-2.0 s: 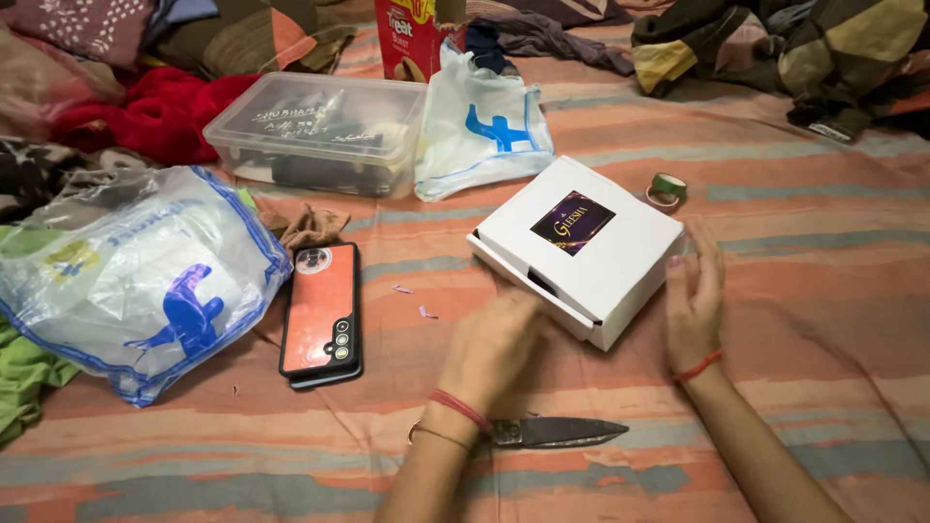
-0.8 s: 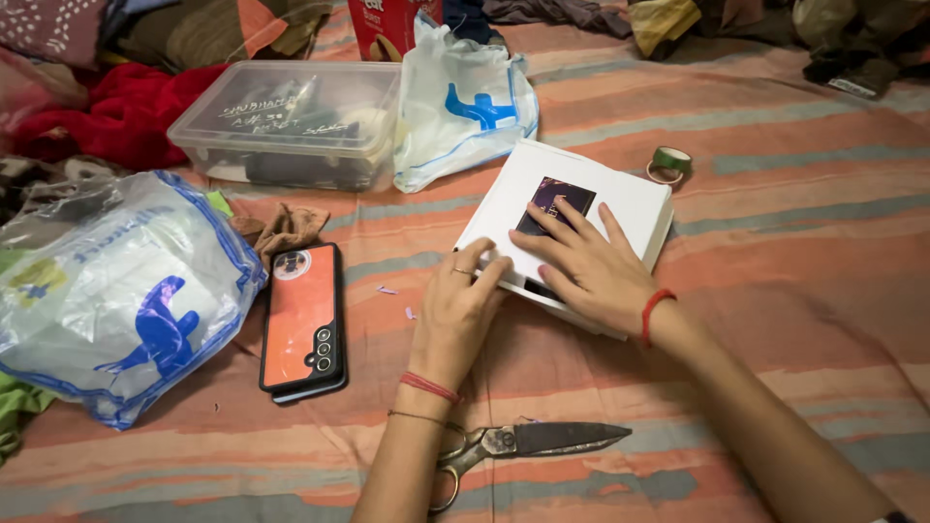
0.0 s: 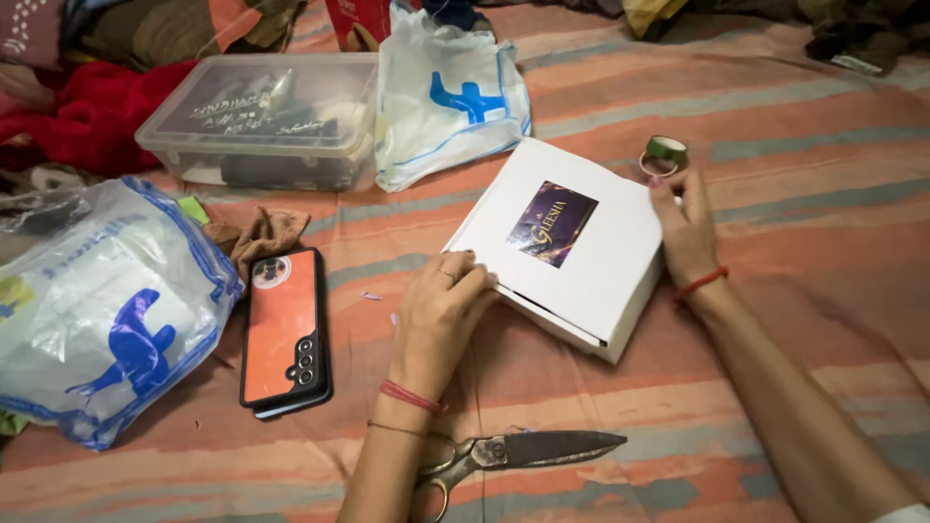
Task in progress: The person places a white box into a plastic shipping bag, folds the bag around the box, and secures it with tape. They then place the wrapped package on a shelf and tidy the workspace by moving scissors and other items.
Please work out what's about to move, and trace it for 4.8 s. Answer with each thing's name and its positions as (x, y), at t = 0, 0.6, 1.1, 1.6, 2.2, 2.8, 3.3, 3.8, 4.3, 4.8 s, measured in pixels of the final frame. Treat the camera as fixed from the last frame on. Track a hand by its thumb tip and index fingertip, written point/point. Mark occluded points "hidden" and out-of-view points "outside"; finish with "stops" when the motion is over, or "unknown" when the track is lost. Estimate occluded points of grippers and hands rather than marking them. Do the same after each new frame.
white cardboard box: (559, 244) (564, 256) (513, 238) (512, 240) (507, 212) (506, 208) (507, 208) (502, 205) (570, 246) (578, 243)
left hand: (493, 293)/(485, 280) (526, 320)/(522, 297) (425, 258)/(422, 233) (466, 341)/(426, 231) (447, 301)/(422, 239) (449, 296)/(439, 232) (460, 302)/(439, 229) (455, 302)/(438, 229) (432, 288)/(419, 245) (462, 285)/(439, 238)
right hand: (658, 184)/(663, 192) (693, 166)/(656, 204) (634, 205)/(581, 183) (595, 317)/(587, 190) (583, 300)/(584, 190) (580, 286)/(571, 206) (580, 292)/(574, 203) (591, 283)/(567, 210) (676, 278)/(686, 213) (673, 264)/(694, 217)

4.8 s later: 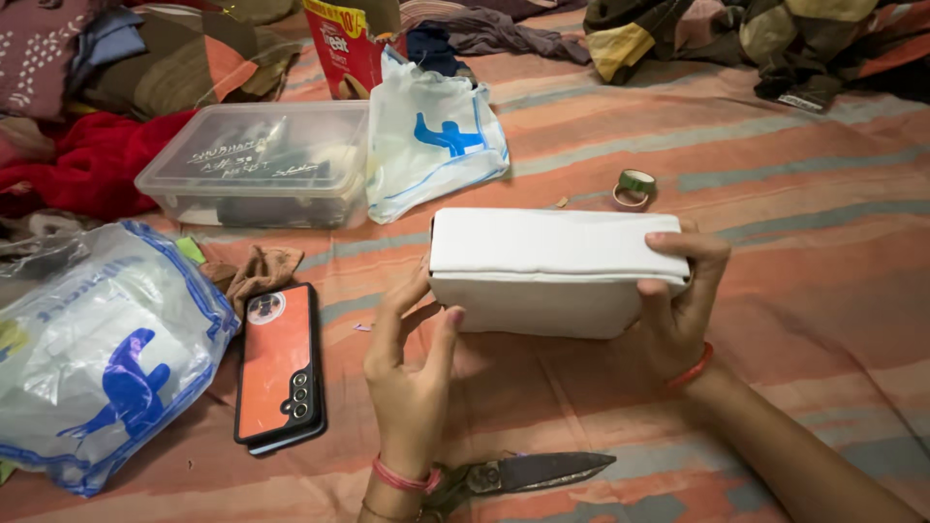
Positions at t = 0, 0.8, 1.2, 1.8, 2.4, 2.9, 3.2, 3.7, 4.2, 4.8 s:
white cardboard box: (558, 272) (537, 304) (537, 304) (536, 303) (553, 315) (556, 315) (559, 318) (565, 313) (560, 247) (724, 141)
left hand: (453, 314)/(429, 271) (462, 297)/(461, 277) (457, 303)/(458, 280) (455, 297)/(457, 275) (429, 297)/(461, 306) (429, 296)/(462, 294) (429, 297)/(464, 298) (431, 298)/(462, 307) (439, 298)/(424, 268) (462, 190)/(465, 179)
right hand: (645, 288)/(662, 245) (659, 264)/(637, 245) (662, 264)/(632, 254) (661, 260)/(633, 246) (716, 254)/(648, 275) (717, 251)/(651, 276) (724, 251)/(653, 281) (649, 299)/(639, 268) (636, 242)/(621, 221) (792, 180)/(751, 168)

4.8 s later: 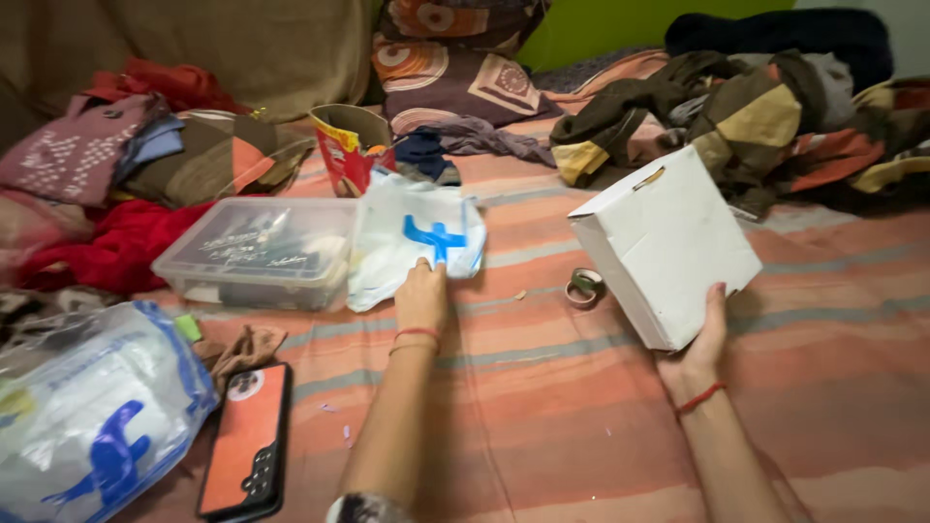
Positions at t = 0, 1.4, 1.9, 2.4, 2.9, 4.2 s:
white cardboard box: (664, 247) (572, 512) (574, 452) outside outside (489, 490)
small white shipping bag with blue logo: (416, 237) (419, 402) (400, 407) (355, 416) (324, 431) (395, 380)
left hand: (436, 278)/(439, 268) (440, 426)/(436, 418) (443, 413)/(441, 408) (474, 383)/(463, 377) (463, 389)/(442, 391) (424, 431)/(428, 415)
right hand: (721, 287)/(692, 271) (621, 436)/(594, 393) (636, 418)/(631, 379) (548, 458)/(527, 408) (534, 471)/(510, 421) (538, 439)/(533, 403)

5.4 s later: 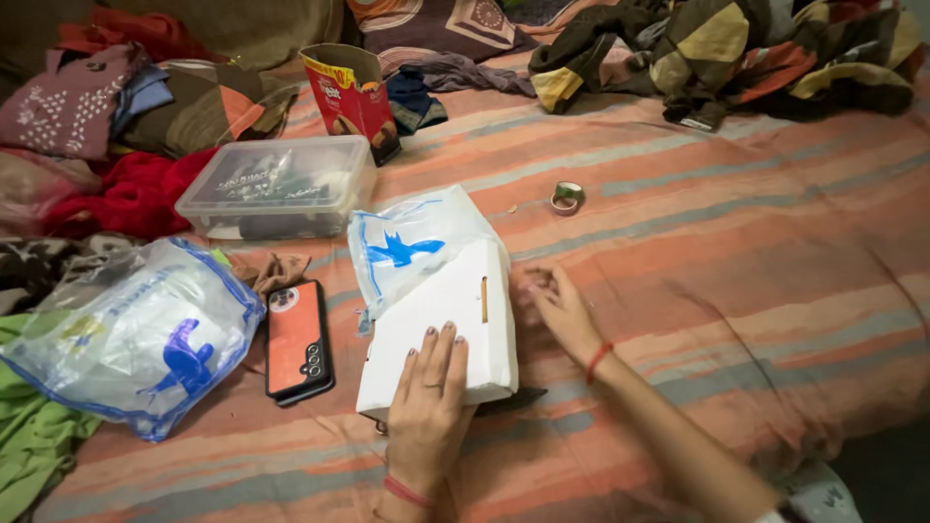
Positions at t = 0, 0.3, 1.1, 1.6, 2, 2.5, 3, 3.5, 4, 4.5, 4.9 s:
white cardboard box: (440, 334) (431, 330) (418, 321) (411, 331) (417, 333) (412, 329) (413, 325) (413, 330) (408, 322) (425, 297) (430, 295)
small white shipping bag with blue logo: (421, 247) (424, 243) (450, 230) (462, 236) (457, 235) (455, 238) (462, 237) (462, 236) (442, 219) stops
left hand: (466, 390)/(458, 342) (456, 394)/(446, 343) (405, 376)/(412, 337) (380, 383)/(391, 344) (408, 389)/(431, 354) (403, 380)/(417, 350) (407, 380)/(429, 349) (421, 392)/(448, 355) (423, 376)/(443, 339) (449, 342)/(458, 309) (456, 340)/(472, 303)
right hand: (530, 289)/(527, 279) (508, 267)/(506, 259) (517, 271)/(513, 267) (529, 289)/(520, 280) (521, 294)/(508, 282) (520, 294)/(517, 290) (523, 300)/(526, 295) (501, 287)/(507, 281) (483, 278)/(486, 277) (505, 279)/(509, 274) (505, 280)/(504, 283)

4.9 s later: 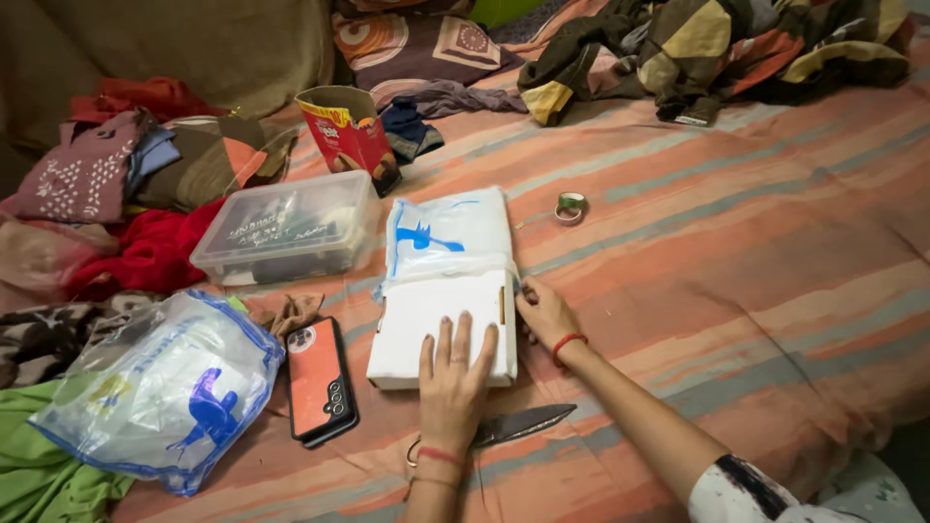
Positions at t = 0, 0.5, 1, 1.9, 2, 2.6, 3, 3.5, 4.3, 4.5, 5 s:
white cardboard box: (445, 320) (456, 301) (468, 308) (449, 280) (446, 280) (461, 282) (442, 295) (529, 283) (475, 287) stops
small white shipping bag with blue logo: (448, 240) (469, 235) (469, 239) (418, 238) (426, 238) (448, 241) (428, 228) (516, 234) (474, 254) stops
left hand: (475, 363)/(487, 324) (497, 356)/(468, 305) (422, 327)/(387, 324) (417, 315)/(381, 311) (413, 312)/(376, 302) (412, 316)/(391, 312) (464, 338)/(387, 325) (537, 359)/(497, 303) (489, 341)/(492, 304) (486, 341)/(490, 300) (499, 337)/(507, 300)
right hand: (517, 296)/(517, 299) (557, 292)/(560, 283) (397, 283)/(408, 251) (514, 245)/(522, 230) (523, 258)/(524, 251) (544, 288)/(548, 283) (422, 296)/(420, 243) (549, 256)/(550, 234) (570, 310)/(572, 279) (542, 312)/(559, 294) (539, 254)/(541, 253)

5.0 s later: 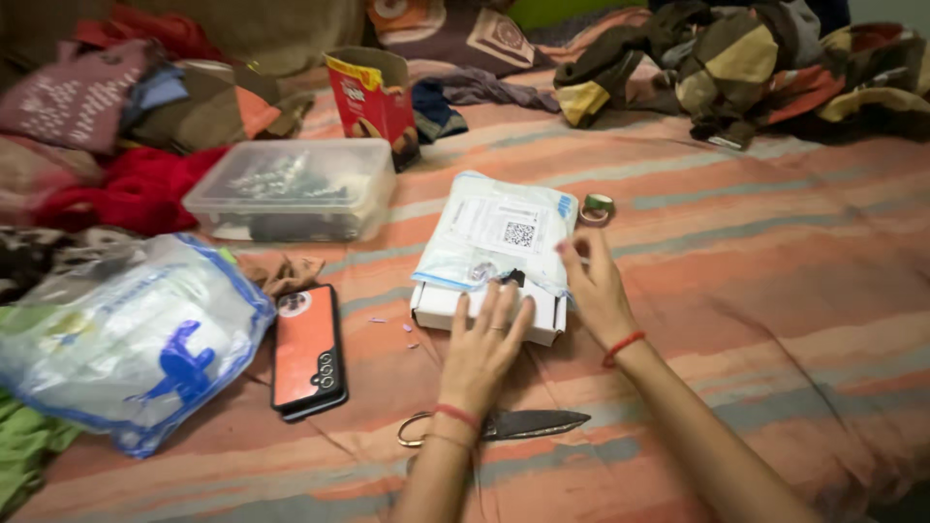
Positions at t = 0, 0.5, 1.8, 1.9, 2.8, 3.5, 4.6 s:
white cardboard box: (491, 276) (506, 206) (457, 238) (460, 237) (479, 243) (473, 242) (510, 233)
small white shipping bag with blue logo: (498, 235) (505, 149) (446, 201) (451, 206) (476, 214) (472, 209) (486, 208)
left hand: (511, 330)/(525, 292) (532, 263)/(477, 241) (440, 266)/(425, 271) (445, 266)/(429, 271) (452, 270)/(444, 274) (490, 303)/(498, 265) (469, 274)/(455, 281)
right hand: (566, 248)/(566, 248) (531, 203)/(532, 184) (554, 274)/(548, 261) (566, 267)/(556, 255) (558, 280)/(563, 268) (501, 247)/(505, 245) (547, 284)/(511, 261)

